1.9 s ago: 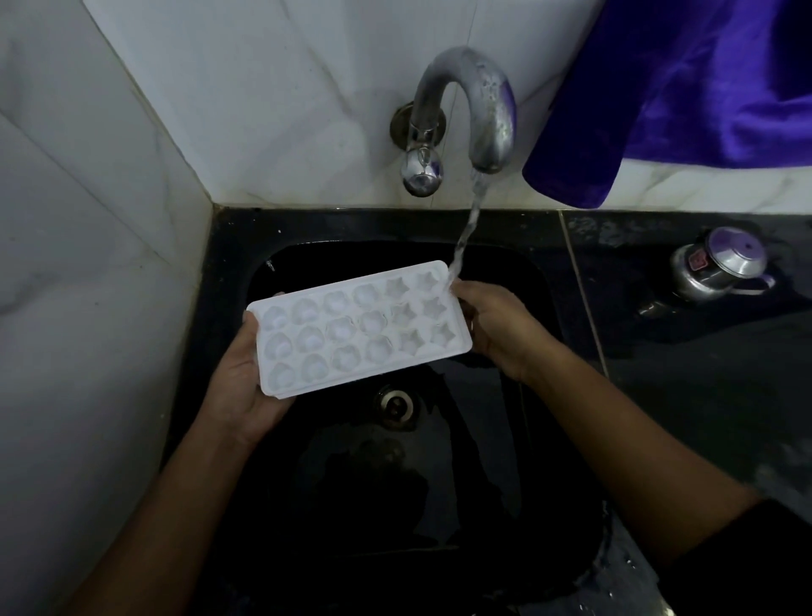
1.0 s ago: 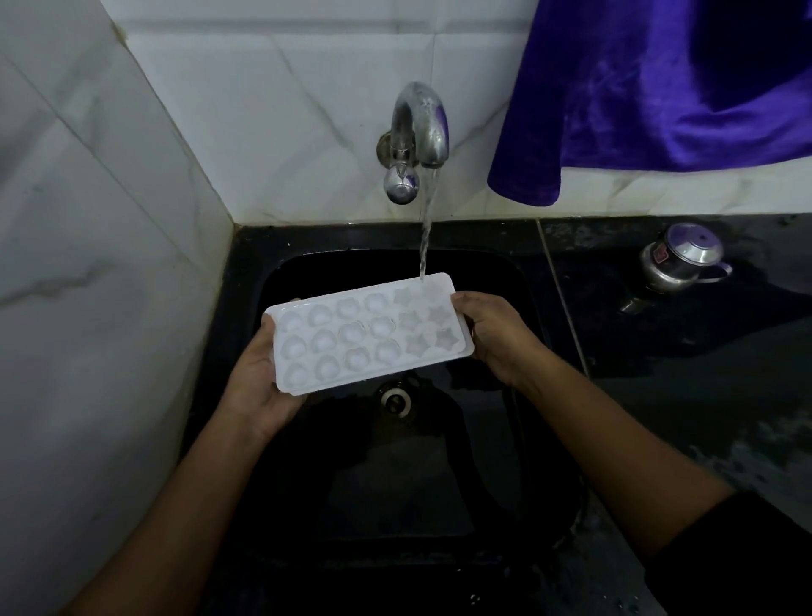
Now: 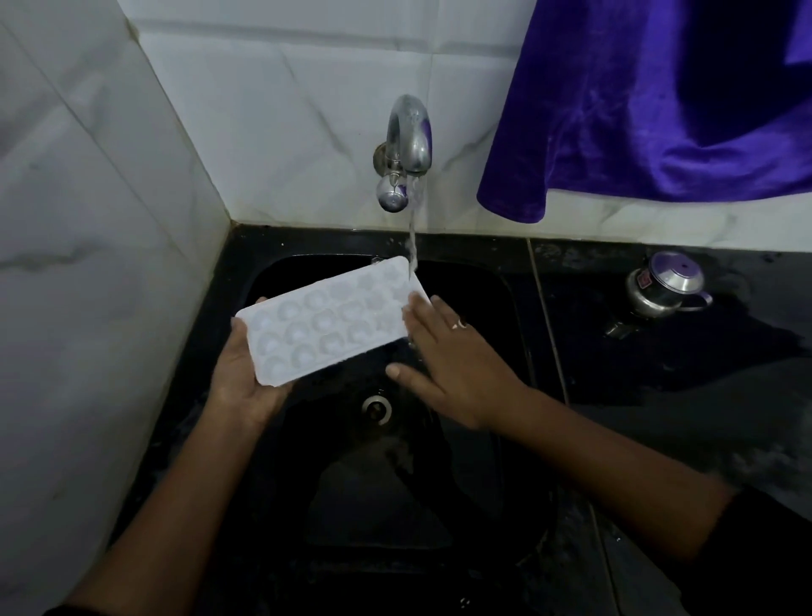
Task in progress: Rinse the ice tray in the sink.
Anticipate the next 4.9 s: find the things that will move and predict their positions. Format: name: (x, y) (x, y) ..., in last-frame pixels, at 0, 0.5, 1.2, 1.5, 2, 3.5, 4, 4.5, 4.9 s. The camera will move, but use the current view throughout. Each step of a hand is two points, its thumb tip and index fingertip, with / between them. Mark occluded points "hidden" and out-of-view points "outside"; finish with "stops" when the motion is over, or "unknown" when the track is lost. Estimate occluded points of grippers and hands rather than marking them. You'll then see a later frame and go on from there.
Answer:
white plastic ice tray: (340, 320) (332, 327) (365, 318) (385, 317) (428, 315) (477, 301) (464, 309) (445, 319) (415, 332)
left hand: (270, 308)/(299, 299) (269, 315)/(300, 308) (287, 306)/(326, 298) (309, 295)/(351, 291) (339, 294)/(375, 292) (374, 282)/(416, 279) (372, 288)/(409, 285) (343, 296)/(381, 288) (320, 310)/(357, 300)
right hand: (396, 358)/(412, 303) (385, 358)/(398, 295) (384, 367)/(398, 299) (383, 393)/(394, 317) (395, 345)/(411, 279) (405, 361)/(393, 313) (403, 346)/(392, 307) (389, 338)/(386, 296) (381, 347)/(382, 310)

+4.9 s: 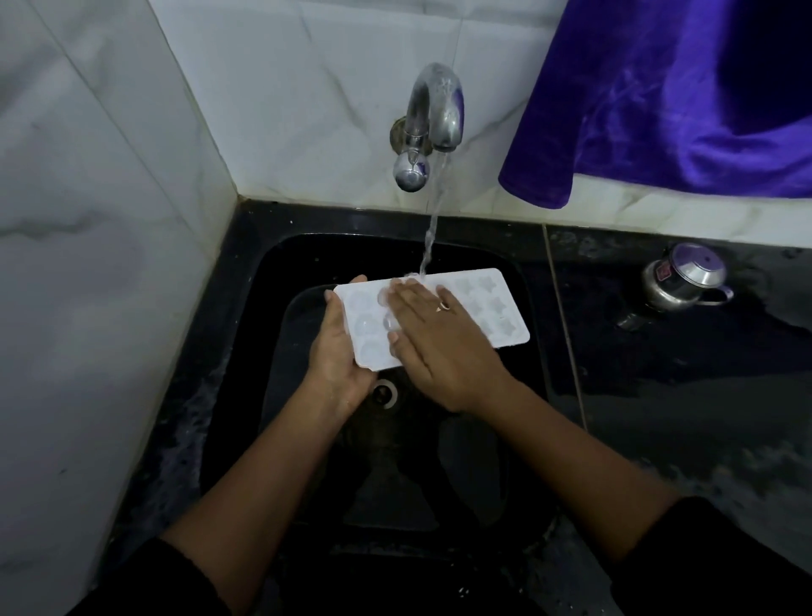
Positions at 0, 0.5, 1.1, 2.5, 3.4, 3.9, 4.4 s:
white plastic ice tray: (429, 318) (396, 319) (386, 312) (424, 319) (421, 313) (414, 313) (423, 320)
left hand: (332, 291)/(370, 283) (302, 289)/(342, 281) (299, 268)/(336, 264) (375, 272)/(394, 281) (381, 274)/(406, 292) (378, 277)/(406, 294) (384, 282)/(411, 298)
right hand: (396, 332)/(396, 294) (420, 310)/(429, 282) (441, 318)/(456, 292) (454, 293)/(469, 310) (411, 295)/(434, 300) (407, 298)/(421, 291) (439, 303)/(457, 304)

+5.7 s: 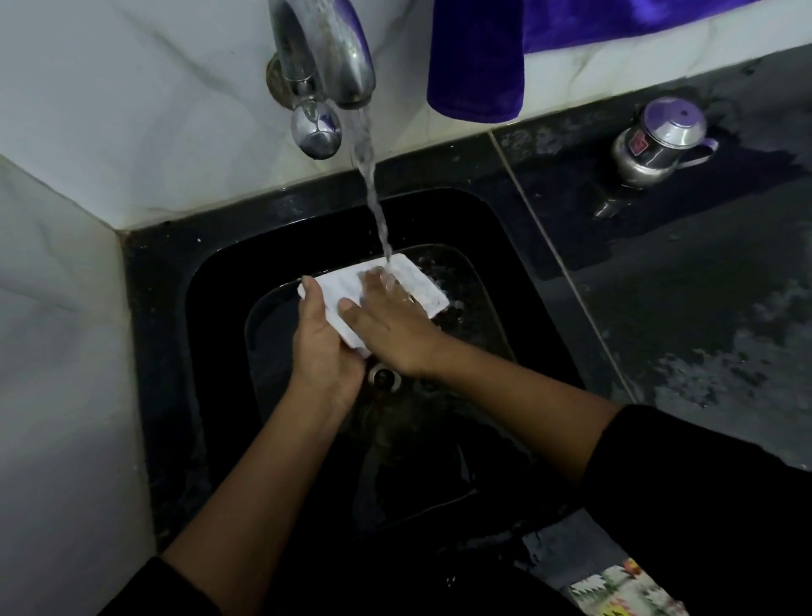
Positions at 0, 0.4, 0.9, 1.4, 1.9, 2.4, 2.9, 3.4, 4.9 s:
white plastic ice tray: (376, 302) (362, 327) (326, 336) (338, 350) (356, 337) (349, 318) (345, 311) (367, 318) (416, 288)
left hand: (314, 277)/(360, 271) (246, 324)/(316, 305) (219, 380)/(298, 345) (228, 396)/(292, 355) (217, 362)/(287, 328) (338, 320)/(326, 307) (330, 325)/(316, 301) (351, 336)/(333, 304) (375, 303)/(386, 286)
right hand: (360, 305)/(371, 276) (410, 256)/(411, 269) (387, 249)/(388, 276) (392, 259)/(391, 277) (402, 231)/(396, 273) (409, 296)/(396, 307) (383, 291)/(380, 302) (380, 258)/(381, 268) (435, 290)/(425, 297)

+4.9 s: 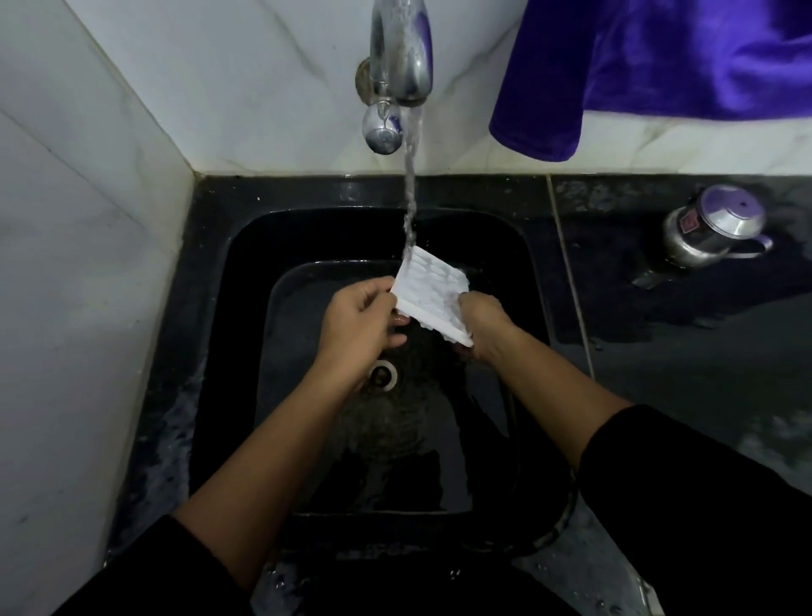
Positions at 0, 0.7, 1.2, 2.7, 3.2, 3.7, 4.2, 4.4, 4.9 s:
white plastic ice tray: (433, 295) (438, 321) (431, 334) (430, 279) (405, 304) (399, 318) (397, 321) (408, 313) (421, 323)
left hand: (389, 294)/(404, 282) (382, 283)/(375, 273) (366, 248)/(375, 285) (346, 292)/(374, 292) (336, 288)/(372, 288) (347, 298)/(362, 288) (315, 265)/(359, 276) (335, 256)/(347, 284) (405, 275)/(361, 261)
right hand: (451, 304)/(441, 308) (475, 303)/(462, 307) (463, 317)/(453, 302) (487, 209)/(473, 222) (443, 261)/(466, 242) (395, 296)/(415, 269) (452, 264)/(435, 292) (481, 268)/(445, 294) (495, 275)/(468, 295)

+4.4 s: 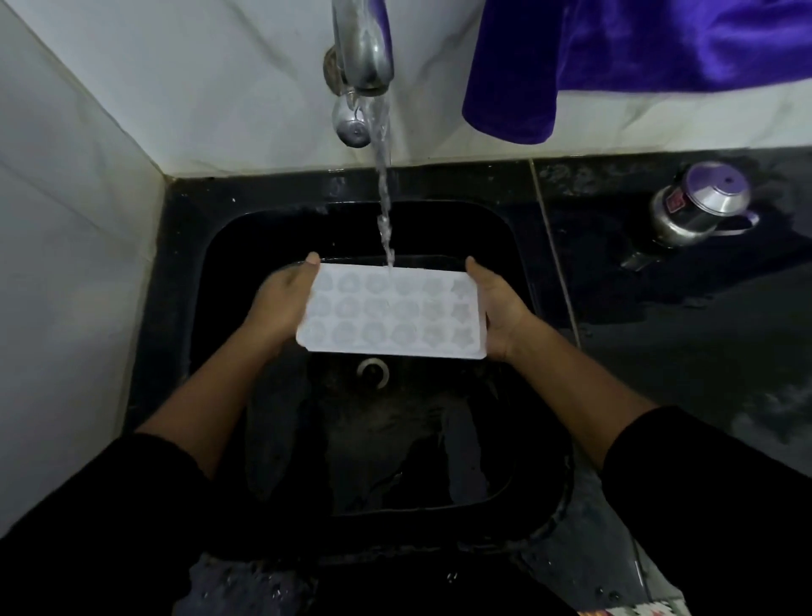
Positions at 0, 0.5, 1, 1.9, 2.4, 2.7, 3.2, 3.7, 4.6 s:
white plastic ice tray: (393, 310) (407, 319) (405, 306) (398, 284) (472, 255) (475, 256) (430, 239) (422, 260) (357, 278)
left hand: (315, 255)/(330, 283) (389, 271)/(343, 258) (409, 288)/(362, 269) (322, 247)/(372, 238) (354, 231)/(417, 223) (354, 233)/(416, 228) (319, 230)/(373, 221) (303, 246)/(356, 234) (246, 275)/(298, 255)
right hand: (466, 260)/(431, 288) (479, 266)/(454, 288) (474, 253)/(452, 277) (372, 263)/(380, 245) (388, 295)/(397, 226) (385, 298)/(388, 232) (379, 349)/(375, 275) (364, 307)/(369, 237) (355, 361)/(358, 280)

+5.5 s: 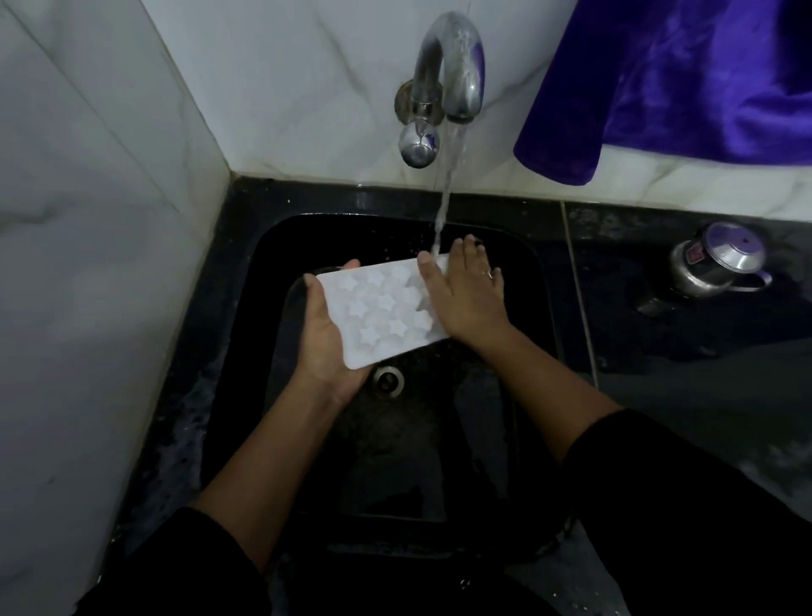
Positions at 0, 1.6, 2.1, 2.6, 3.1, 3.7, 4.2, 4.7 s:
white plastic ice tray: (406, 306) (421, 300) (432, 304) (421, 299) (422, 300) (418, 301) (436, 302) (422, 318)
left hand: (308, 275)/(360, 267) (377, 258)/(417, 271) (395, 259)/(443, 278) (379, 253)/(417, 273) (378, 253)/(423, 273) (388, 257)/(424, 276) (397, 248)/(433, 269) (352, 273)/(430, 279)
right hand: (416, 267)/(454, 247) (389, 276)/(398, 272) (417, 256)/(420, 261) (424, 269)/(425, 292) (412, 271)/(408, 292) (418, 252)/(424, 264) (423, 262)/(430, 270) (461, 254)/(466, 277)

